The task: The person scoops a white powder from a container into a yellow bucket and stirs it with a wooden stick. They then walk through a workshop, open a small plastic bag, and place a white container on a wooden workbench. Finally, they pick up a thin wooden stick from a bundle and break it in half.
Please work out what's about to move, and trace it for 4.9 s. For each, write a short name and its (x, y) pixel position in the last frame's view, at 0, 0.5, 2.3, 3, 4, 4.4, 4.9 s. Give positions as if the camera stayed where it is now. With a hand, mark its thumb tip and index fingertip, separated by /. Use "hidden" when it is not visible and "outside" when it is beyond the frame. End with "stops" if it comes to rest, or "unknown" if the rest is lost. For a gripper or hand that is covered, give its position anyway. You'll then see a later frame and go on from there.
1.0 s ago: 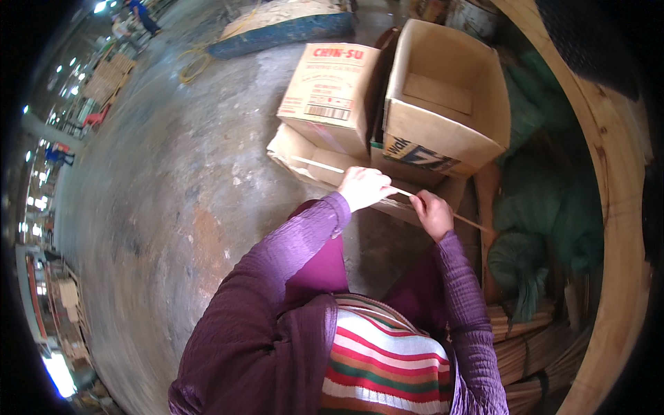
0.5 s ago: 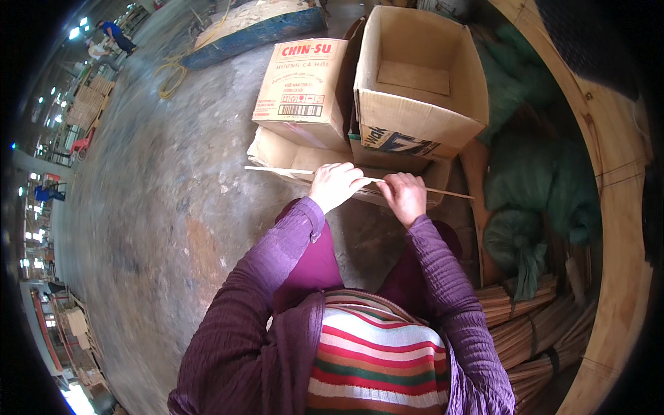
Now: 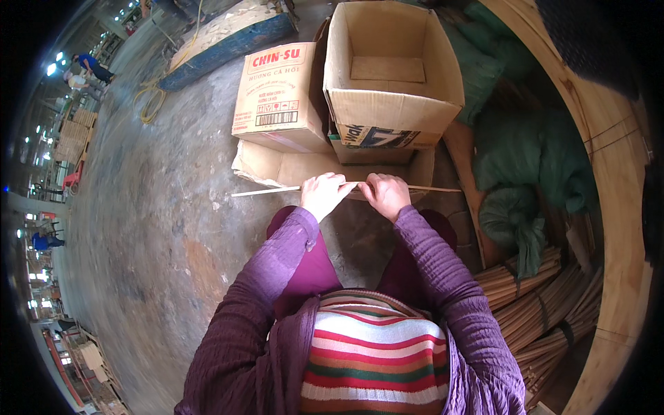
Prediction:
thin wooden stick: (351, 184) (364, 181) (396, 188) (356, 170) (350, 179) (183, 187) (52, 171)
left hand: (353, 184)/(340, 188) (363, 182)/(350, 183) (391, 195)/(379, 192) (389, 210)/(399, 209) (394, 174)/(396, 167) (170, 144)/(182, 159) (46, 171)/(50, 163)
right hand: (363, 185)/(373, 186) (373, 182)/(384, 185) (409, 196)/(416, 199) (570, 287)/(570, 288) (399, 200)/(396, 195) (268, 221)/(283, 219) (76, 169)/(84, 181)

